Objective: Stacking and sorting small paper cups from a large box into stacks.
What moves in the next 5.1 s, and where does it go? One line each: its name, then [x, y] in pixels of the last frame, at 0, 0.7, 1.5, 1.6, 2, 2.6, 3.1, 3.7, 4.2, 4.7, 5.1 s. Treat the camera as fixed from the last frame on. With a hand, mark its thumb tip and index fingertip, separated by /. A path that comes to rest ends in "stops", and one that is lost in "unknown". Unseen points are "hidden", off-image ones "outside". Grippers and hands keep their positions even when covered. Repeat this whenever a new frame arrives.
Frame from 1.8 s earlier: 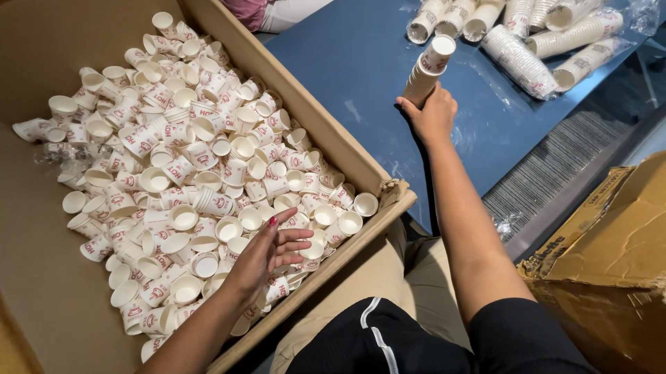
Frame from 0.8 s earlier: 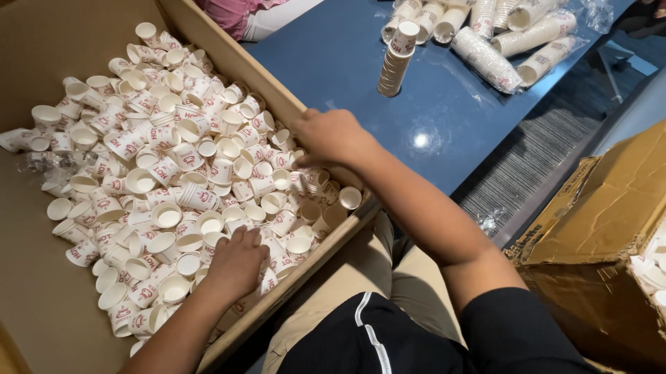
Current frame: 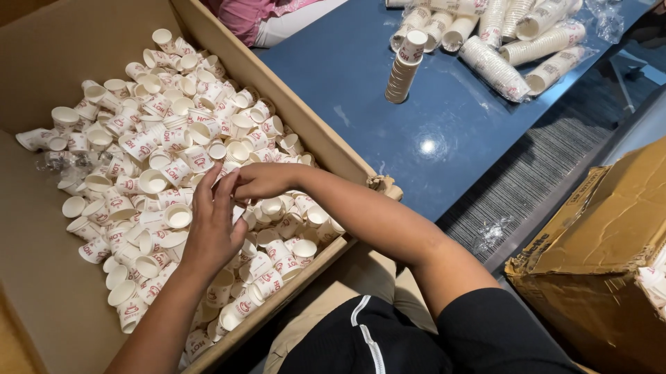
stack of nested white paper cups: [231, 210] [223, 206] [294, 223] [303, 225] [304, 234] [176, 192] [221, 192] [205, 185] [39, 215] [172, 165] [245, 161]
white paper cup with red print: hidden hidden hidden hidden hidden hidden [233, 174] [210, 183] hidden hidden hidden
left hand: [241, 220]/[233, 170] [250, 220]/[227, 193] [312, 222]/[314, 224] [323, 228]/[325, 226] [319, 239]/[309, 220] [201, 192]/[165, 172] [240, 197]/[211, 161] [230, 187]/[205, 169] [49, 197]/[29, 197] [189, 160]/[170, 158] [251, 152]/[248, 142]
right hand: [234, 198]/[225, 201] [224, 215]/[237, 208] [350, 226]/[363, 228] [353, 224]/[366, 229] [269, 150]/[261, 137] [281, 176]/[270, 169] [233, 165]/[232, 161] [291, 200]/[272, 166] [266, 214]/[252, 195] [258, 140]/[245, 130] [244, 156]/[235, 145]

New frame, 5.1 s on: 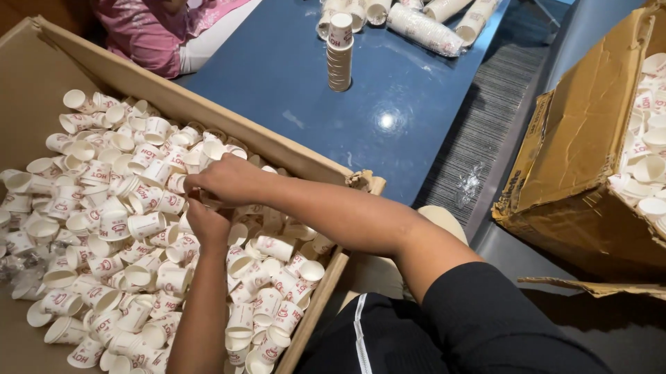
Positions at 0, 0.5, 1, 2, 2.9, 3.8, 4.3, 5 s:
large cardboard box of loose cups: [140, 223] [140, 223] [140, 223] [140, 223] [140, 223] [140, 223] [140, 223] [111, 281]
stack of nested white paper cups: [208, 202] [207, 201] [208, 200] [210, 202] [247, 296] [285, 283] [219, 252] [215, 263]
white paper cup with red print: hidden hidden hidden hidden hidden [225, 196] [216, 185] hidden
left hand: [211, 191]/[205, 182] [223, 194]/[206, 188] [225, 192]/[207, 189] [234, 195]/[212, 186] [266, 294]/[248, 283] [309, 283]/[286, 249] [253, 246]/[205, 224] [245, 257]/[215, 248]
right hand: [204, 198]/[190, 189] [233, 184]/[223, 170] [262, 204]/[249, 181] [192, 203]/[203, 185] [247, 218]/[218, 204] [218, 195]/[210, 195] [225, 180]/[219, 176] [288, 280]/[283, 248]

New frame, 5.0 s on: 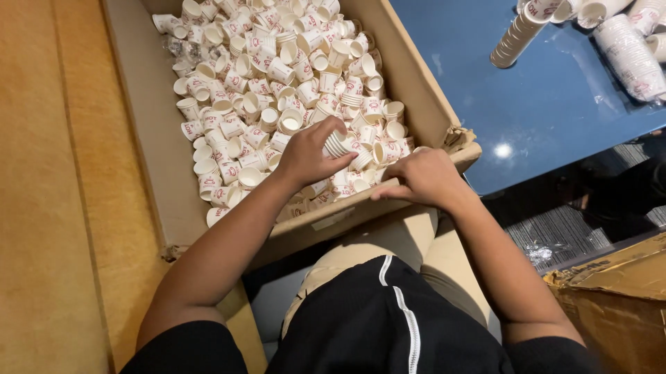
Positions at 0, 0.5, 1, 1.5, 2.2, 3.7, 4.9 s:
large cardboard box of loose cups: [279, 99] [278, 110] [272, 85] stops
stack of nested white paper cups: [332, 145] [359, 171] [331, 136] [307, 116] [320, 129] [318, 133] [300, 114]
left hand: [354, 156]/[340, 133] [375, 187]/[370, 162] [356, 147]/[338, 119] [334, 117]/[294, 71] [342, 133]/[327, 111] [340, 140]/[324, 117] [321, 121]/[300, 77]
right hand: [375, 196]/[384, 171] [377, 214]/[404, 190] [370, 65]/[373, 64] [324, 79]/[318, 70] [357, 139]/[353, 133] [351, 144]/[345, 109] [334, 110]/[330, 107]

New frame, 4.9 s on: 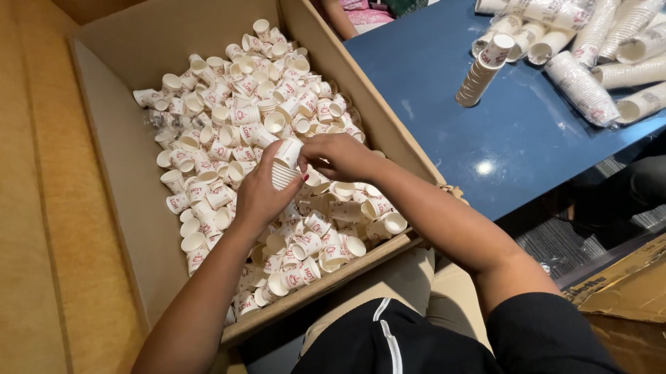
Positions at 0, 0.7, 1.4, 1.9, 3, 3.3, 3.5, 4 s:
stack of nested white paper cups: [282, 173] [293, 181] [301, 185] [291, 178] [289, 178] [287, 177] [288, 174] [309, 183]
white paper cup with red print: hidden hidden hidden hidden [317, 156] [319, 143] [293, 163] hidden
left hand: [302, 178]/[279, 140] [311, 183]/[296, 163] [319, 187]/[305, 166] [307, 181]/[292, 161] [305, 182]/[286, 156] [304, 180]/[281, 149] [306, 183]/[278, 136] [326, 187]/[310, 160]
right hand: [314, 166]/[309, 165] [307, 143]/[301, 130] [350, 228]/[337, 200] [340, 184]/[327, 162] [322, 167]/[326, 162] [312, 160]/[328, 150] [295, 171]/[303, 175] [339, 209]/[340, 188]

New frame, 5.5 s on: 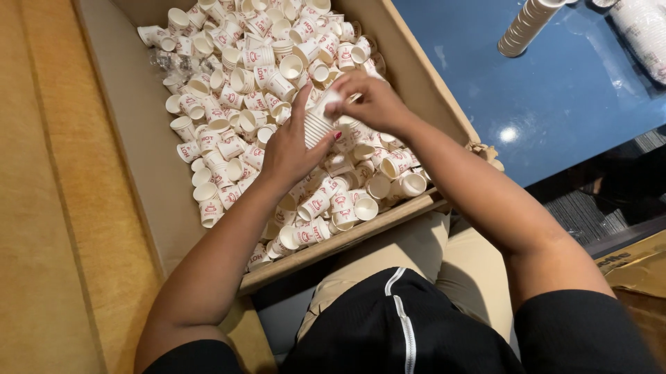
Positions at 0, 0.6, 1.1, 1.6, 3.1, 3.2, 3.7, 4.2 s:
left hand: [334, 136]/[305, 84] [330, 136]/[311, 97] [332, 139]/[317, 109] [343, 141]/[327, 106] [335, 145]/[310, 96] [338, 144]/[322, 102] [336, 136]/[316, 96] [337, 131]/[320, 86]
right hand: [332, 103]/[338, 102] [349, 116]/[338, 96] [336, 113]/[337, 97] [356, 156]/[352, 127] [317, 112]/[311, 91] [316, 109]/[308, 89] [339, 158]/[344, 156] [326, 81]/[311, 67]

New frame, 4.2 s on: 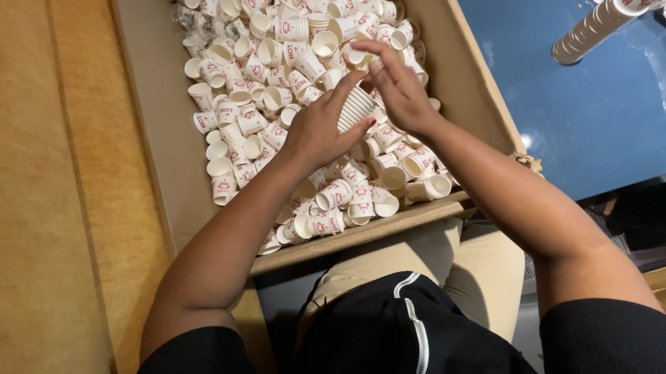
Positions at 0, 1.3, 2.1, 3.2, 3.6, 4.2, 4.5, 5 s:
stack of nested white paper cups: [354, 109] [346, 118] [399, 178] [343, 111] [344, 113] [320, 125] [354, 132] [361, 129]
white paper cup with red print: hidden hidden hidden [349, 64] [361, 86] hidden hidden hidden
left hand: [370, 122]/[361, 71] [357, 131]/[335, 65] [407, 197]/[410, 145] [361, 120]/[337, 78] [354, 129]/[336, 73] [339, 132]/[307, 62] [368, 145]/[361, 93] [376, 144]/[369, 93]
right hand: [370, 66]/[356, 48] [367, 69]/[377, 40] [371, 146]/[366, 135] [362, 88]/[346, 75] [367, 110]/[350, 69] [357, 110]/[337, 103] [382, 135]/[377, 102] [392, 146]/[372, 130]

